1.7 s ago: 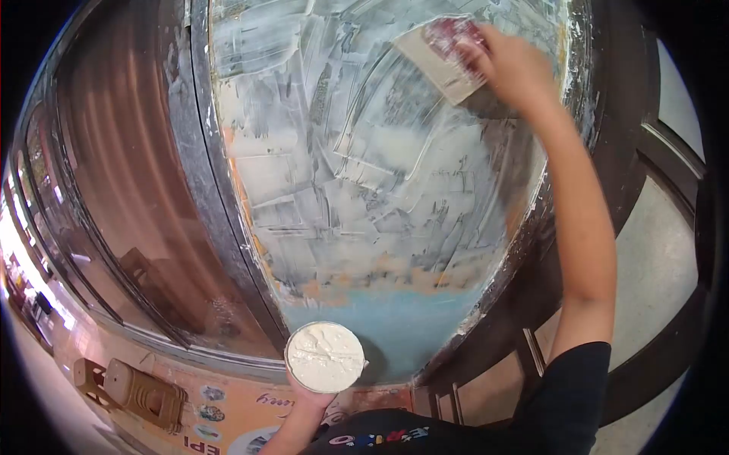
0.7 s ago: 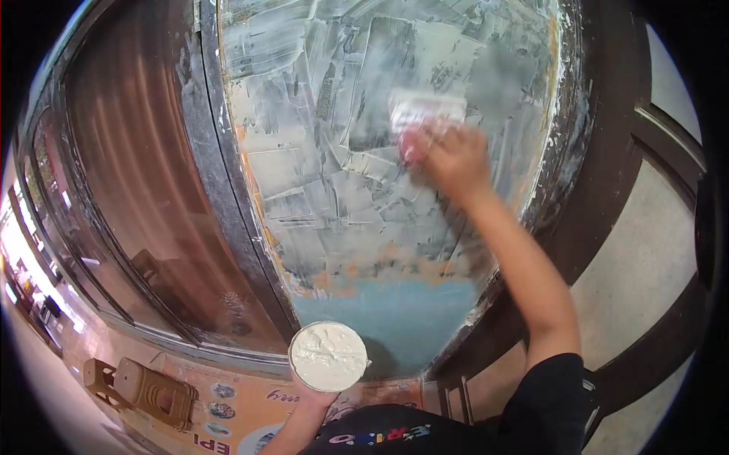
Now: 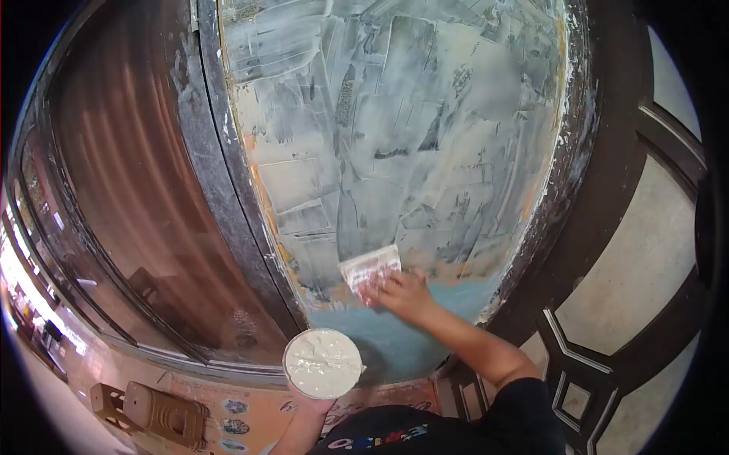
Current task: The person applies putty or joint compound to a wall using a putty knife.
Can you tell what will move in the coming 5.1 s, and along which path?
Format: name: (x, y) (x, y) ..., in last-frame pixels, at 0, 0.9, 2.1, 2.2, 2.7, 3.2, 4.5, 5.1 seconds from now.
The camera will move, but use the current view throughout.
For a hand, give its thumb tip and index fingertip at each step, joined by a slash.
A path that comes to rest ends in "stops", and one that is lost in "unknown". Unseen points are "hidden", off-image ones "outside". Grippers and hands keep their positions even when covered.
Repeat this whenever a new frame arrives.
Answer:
red putty knife: (372, 273) (417, 268) (340, 333) (329, 321) (393, 305) (411, 324) (447, 324) (447, 310)
round tub of white putty: (322, 363) (331, 357) (286, 368) (286, 367) (292, 359) (309, 353) (392, 366) (391, 374)
left hand: (290, 358)/(318, 338) (300, 349)/(329, 332) (257, 361)/(284, 344) (257, 359)/(284, 342) (265, 347)/(292, 333) (285, 338)/(316, 331) (365, 360)/(389, 344) (361, 371)/(383, 352)
right hand: (382, 293)/(368, 283) (416, 296)/(404, 283) (349, 343)/(344, 334) (341, 331)/(339, 322) (398, 308)/(399, 299) (418, 327)/(415, 323) (463, 323)/(454, 310) (452, 317)/(450, 318)

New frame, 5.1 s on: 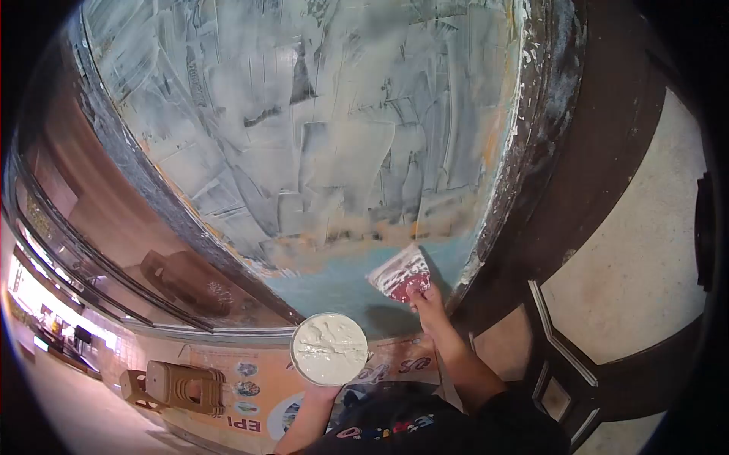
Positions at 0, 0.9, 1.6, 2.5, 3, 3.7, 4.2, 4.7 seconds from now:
red putty knife: (403, 276) (411, 261) (435, 283) (425, 244) (369, 285) (287, 330) (297, 321) (367, 302)
round tub of white putty: (329, 349) (298, 348) (356, 340) (372, 334) (325, 345) (307, 337) (284, 344) (306, 341)
left hand: (296, 345)/(321, 325) (269, 338)/(296, 323) (323, 334)/(351, 315) (341, 326)/(368, 308) (294, 338)/(320, 320) (280, 326)/(300, 310) (255, 333)/(280, 314) (274, 330)/(308, 309)
right hand: (408, 286)/(407, 286) (413, 264)/(411, 264) (441, 282)/(439, 287) (433, 255)/(430, 261) (378, 297)/(381, 294) (294, 330)/(297, 319) (306, 322)/(310, 312) (387, 303)/(381, 290)

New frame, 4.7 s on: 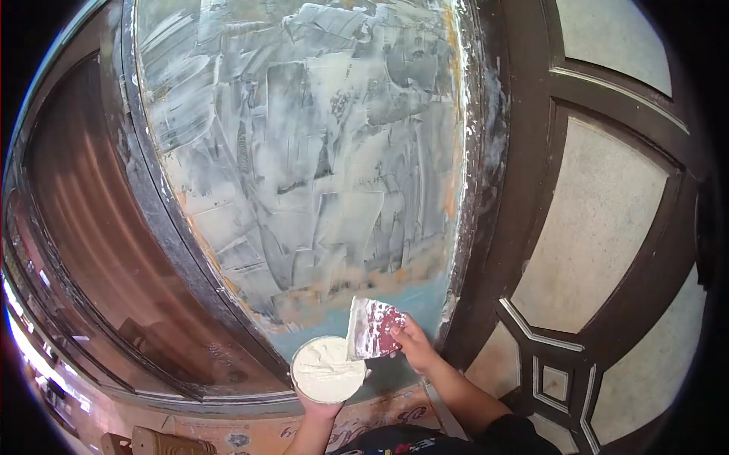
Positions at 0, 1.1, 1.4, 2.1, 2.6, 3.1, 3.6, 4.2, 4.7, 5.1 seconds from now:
red putty knife: (375, 330) (420, 129) (435, 153) (401, 209) (449, 106) (420, 143) (435, 98) (427, 126) (427, 251) (414, 248)
round tub of white putty: (328, 370) (345, 370) (341, 374) (326, 377) (320, 378) (327, 373) (366, 368) (353, 382) (352, 377) (357, 369)
left hand: (299, 363)/(326, 343) (312, 365)/(337, 344) (309, 368)/(334, 348) (295, 370)/(323, 351) (291, 371)/(318, 354) (324, 376)/(321, 354) (334, 360)/(364, 342) (322, 378)/(347, 359) (325, 372)/(347, 354) (326, 362)/(350, 347)
right hand: (391, 327)/(384, 319) (426, 162)/(418, 145) (456, 173)/(455, 157) (429, 210)/(421, 192) (468, 138)/(464, 119) (429, 171)/(421, 151) (457, 131)/(439, 108) (444, 166)/(431, 144) (437, 269)/(429, 257) (420, 264)/(409, 253)

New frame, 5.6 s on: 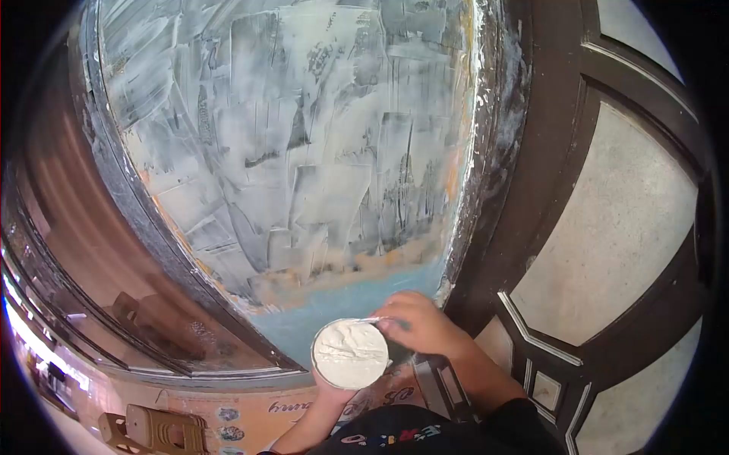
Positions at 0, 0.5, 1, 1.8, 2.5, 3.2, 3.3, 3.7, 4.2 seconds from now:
red putty knife: (367, 321) (380, 300) (405, 222) (409, 249) (407, 280) (397, 292) (401, 294) (429, 198) (431, 276)
left hand: (320, 346)/(346, 327) (309, 341)/(338, 319) (320, 347)/(345, 327) (320, 351)/(345, 333) (323, 354)/(344, 337) (318, 357)/(340, 339) (314, 359)/(338, 341) (316, 358)/(339, 339) (321, 354)/(344, 336)
right hand: (388, 327)/(377, 318) (397, 295)/(386, 291) (416, 243)/(403, 231) (422, 267)/(406, 259) (413, 299)/(403, 289) (403, 308)/(391, 301) (409, 310)/(397, 302) (431, 232)/(424, 219) (441, 293)/(431, 282)

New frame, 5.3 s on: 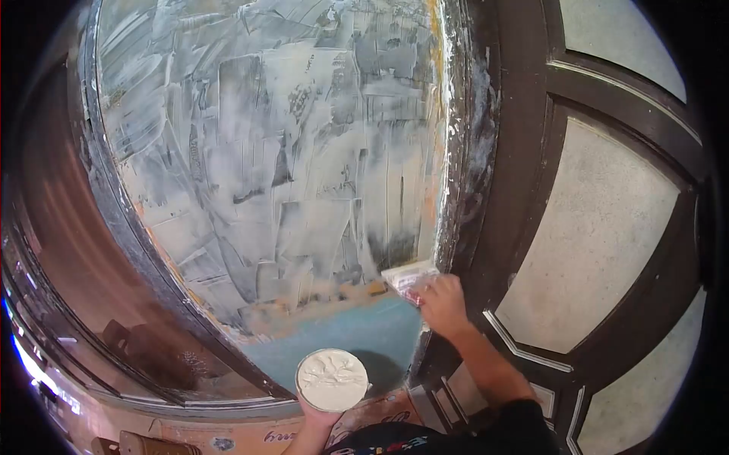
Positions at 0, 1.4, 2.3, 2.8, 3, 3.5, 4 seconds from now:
red putty knife: (411, 281) (426, 19) (401, 324) (403, 317) (401, 327) (394, 292) (400, 279)
round tub of white putty: (331, 380) (325, 389) (330, 387) (326, 393) (324, 394) (330, 392) (320, 395)
left hand: (302, 372)/(326, 356) (293, 382)/(318, 365) (299, 383)/(321, 366) (295, 389)/(316, 372) (295, 389)/(317, 373) (300, 386)/(322, 370) (293, 390)/(313, 374)
right hand: (425, 298)/(415, 288) (433, 40)/(421, 15) (406, 337)/(401, 324) (414, 325)/(410, 308) (415, 340)/(408, 317) (404, 287)/(408, 280) (414, 272)/(421, 266)

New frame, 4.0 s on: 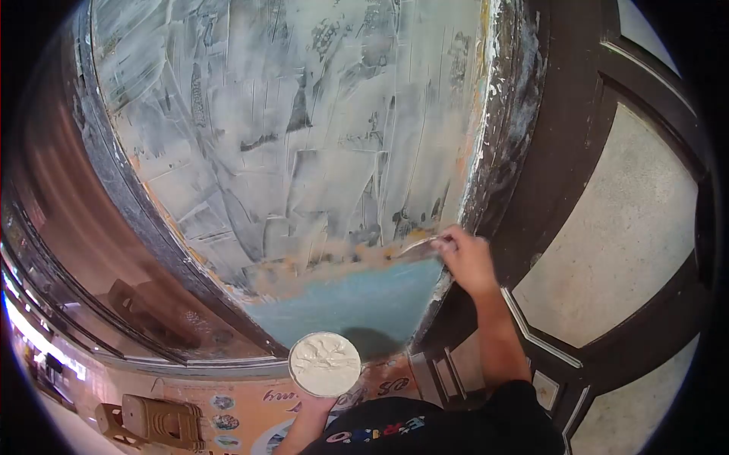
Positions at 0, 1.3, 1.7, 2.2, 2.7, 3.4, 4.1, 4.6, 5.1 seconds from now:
red putty knife: (421, 246) (463, 164) outside (411, 250) (425, 273) (429, 261) (423, 233) (417, 246) (413, 236)
round tub of white putty: (325, 364) (333, 363) (339, 361) (346, 366) (345, 363) (335, 371) (340, 366) (345, 366) (350, 367)
left hand: (297, 358)/(319, 341) (301, 357)/(324, 339) (308, 354)/(331, 336) (317, 359)/(340, 342) (315, 355)/(339, 338) (302, 364)/(327, 346) (309, 360)/(334, 343) unknown
right hand: (438, 239)/(445, 233) (490, 169)/(490, 148) (514, 24)/outside (414, 274)/(408, 263) (438, 271)/(442, 260) (431, 268)/(425, 274) (426, 251)/(419, 263) (423, 261)/(417, 274) (419, 254)/(410, 269)

